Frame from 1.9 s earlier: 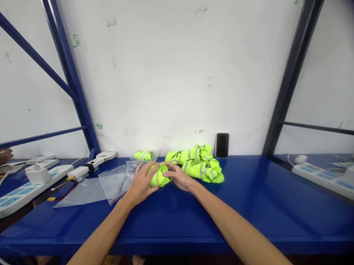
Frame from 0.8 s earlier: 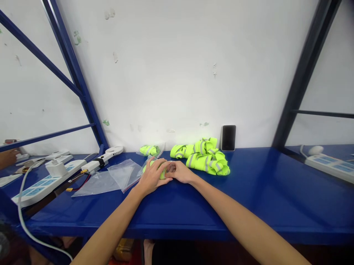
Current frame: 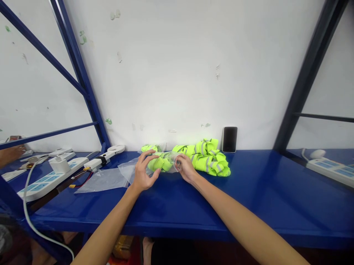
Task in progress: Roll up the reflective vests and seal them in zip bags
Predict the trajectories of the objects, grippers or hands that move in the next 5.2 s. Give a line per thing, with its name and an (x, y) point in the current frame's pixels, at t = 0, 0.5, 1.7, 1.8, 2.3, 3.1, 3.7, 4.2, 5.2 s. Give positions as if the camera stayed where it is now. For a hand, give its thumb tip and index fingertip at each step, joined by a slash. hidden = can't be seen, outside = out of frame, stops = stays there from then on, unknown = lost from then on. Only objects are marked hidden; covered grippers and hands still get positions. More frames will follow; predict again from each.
rolled neon reflective vest: (160, 163) (149, 189) (144, 195) (146, 194) (146, 196) (149, 194) (148, 194) (149, 193) (167, 141)
clear zip bag: (163, 163) (154, 187) (148, 192) (149, 191) (151, 192) (152, 191) (152, 191) (151, 188) (169, 139)
left hand: (160, 166)/(159, 158) (166, 166)/(168, 166) (155, 161)/(154, 169) (155, 161)/(153, 169) (156, 162)/(154, 169) (161, 167)/(161, 171) (159, 163)/(159, 170) (154, 161)/(155, 168) (154, 153)/(155, 147)
right hand: (174, 159)/(177, 159) (164, 166)/(162, 170) (158, 174)/(161, 177) (158, 174)/(160, 177) (159, 175)/(162, 177) (162, 170)/(162, 174) (162, 171)/(161, 175) (167, 179)/(169, 186) (174, 137)/(175, 140)

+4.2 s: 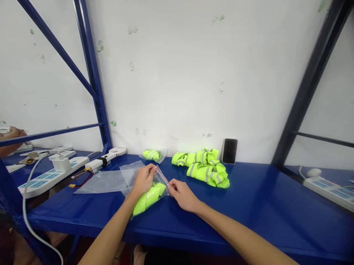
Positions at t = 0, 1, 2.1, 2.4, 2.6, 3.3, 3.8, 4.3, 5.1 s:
rolled neon reflective vest: (149, 198) (171, 148) (160, 155) stops
clear zip bag: (152, 194) (172, 146) (161, 154) stops
bagged neon vest: (152, 155) (152, 154) (142, 153) stops
neon reflective strap vest: (184, 159) (184, 159) (177, 163) (164, 183) (165, 187) (156, 213) (161, 219) (174, 216) (168, 215)
left hand: (157, 167)/(157, 173) (156, 158)/(157, 152) (167, 167)/(169, 167) (159, 163)/(162, 163) (162, 166)/(164, 167) (159, 169)/(159, 173) (154, 163)/(155, 168) (167, 178)/(174, 167) unknown
right hand: (169, 186)/(170, 192) (177, 144)/(178, 147) (181, 169)/(178, 156) (171, 183)/(164, 168) (175, 168)/(172, 168) (167, 201)/(160, 187) (174, 184)/(170, 178) (182, 165)/(178, 166) (179, 167)/(178, 162)

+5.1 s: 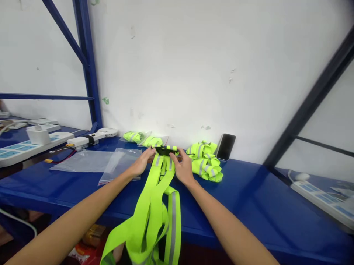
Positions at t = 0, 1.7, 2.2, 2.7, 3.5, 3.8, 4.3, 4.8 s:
neon reflective strap vest: (154, 202) (156, 200) (156, 197) (158, 196) (156, 191) (148, 190) (153, 187) (158, 186)
right hand: (172, 154)/(172, 149) (170, 161)/(167, 150) (168, 158)/(174, 147) (171, 161)/(174, 150) (171, 158)/(174, 149) (166, 157)/(168, 154) (167, 154)/(170, 148) (171, 151)/(173, 147)

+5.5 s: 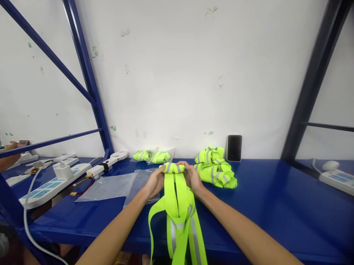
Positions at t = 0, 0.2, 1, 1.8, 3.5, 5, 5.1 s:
neon reflective strap vest: (177, 202) (177, 201) (176, 200) (171, 190) (170, 182) (176, 178) (175, 178)
left hand: (168, 165)/(176, 164) (171, 170)/(171, 163) (166, 171)/(169, 161) (168, 166)/(176, 166) (165, 164)/(166, 159) (173, 171)/(178, 169) (172, 169)/(178, 168)
right hand: (183, 166)/(179, 164) (180, 168)/(182, 159) (181, 174)/(178, 169) (179, 178)/(177, 165) (175, 171)/(175, 167) (179, 164)/(177, 158) (178, 167)/(177, 159)

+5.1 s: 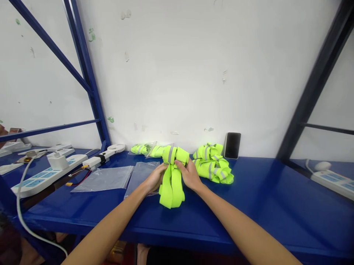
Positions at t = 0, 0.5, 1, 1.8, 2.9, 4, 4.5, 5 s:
neon reflective strap vest: (173, 172) (173, 171) (172, 172) (172, 170) (169, 163) (167, 170) (163, 171) (162, 169)
left hand: (171, 164)/(176, 163) (175, 168)/(176, 165) (176, 171)/(175, 164) (169, 166)/(168, 157) (167, 169)/(163, 154) (159, 158)/(163, 164) (153, 159)/(155, 167) (150, 160)/(154, 167)
right hand: (177, 161)/(176, 153) (177, 160)/(177, 155) (177, 160)/(176, 154) (176, 164)/(178, 152) (173, 164)/(171, 158) (165, 173)/(170, 164) (163, 168)/(166, 164) (155, 173)/(158, 167)

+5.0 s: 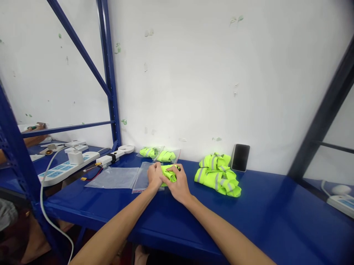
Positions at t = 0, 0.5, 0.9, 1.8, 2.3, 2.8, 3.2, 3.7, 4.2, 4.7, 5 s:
neon reflective strap vest: (170, 174) (177, 175) (181, 173) (181, 174) (186, 174) (181, 170) (187, 170) (183, 170) (185, 173) stops
clear zip bag: (144, 177) (152, 177) (158, 175) (156, 172) (158, 170) (154, 172) (158, 174) (155, 174) (155, 173) (157, 175) (159, 175)
left hand: (159, 163)/(162, 171) (148, 190)/(144, 188) (166, 185)/(161, 188) (170, 170)/(169, 174) (180, 181)/(178, 178) (175, 173)/(172, 175) (182, 188)/(180, 179) (178, 180)/(172, 158) (177, 185)/(179, 164) stops
right hand: (164, 176)/(166, 171) (179, 168)/(180, 165) (183, 165)/(186, 164) (184, 167)/(187, 166) (189, 165)/(191, 167) (180, 168)/(186, 164) (186, 166)/(191, 164) (187, 164)/(188, 163) (185, 167)/(188, 166) (186, 166)/(185, 167) (184, 167)/(183, 168)

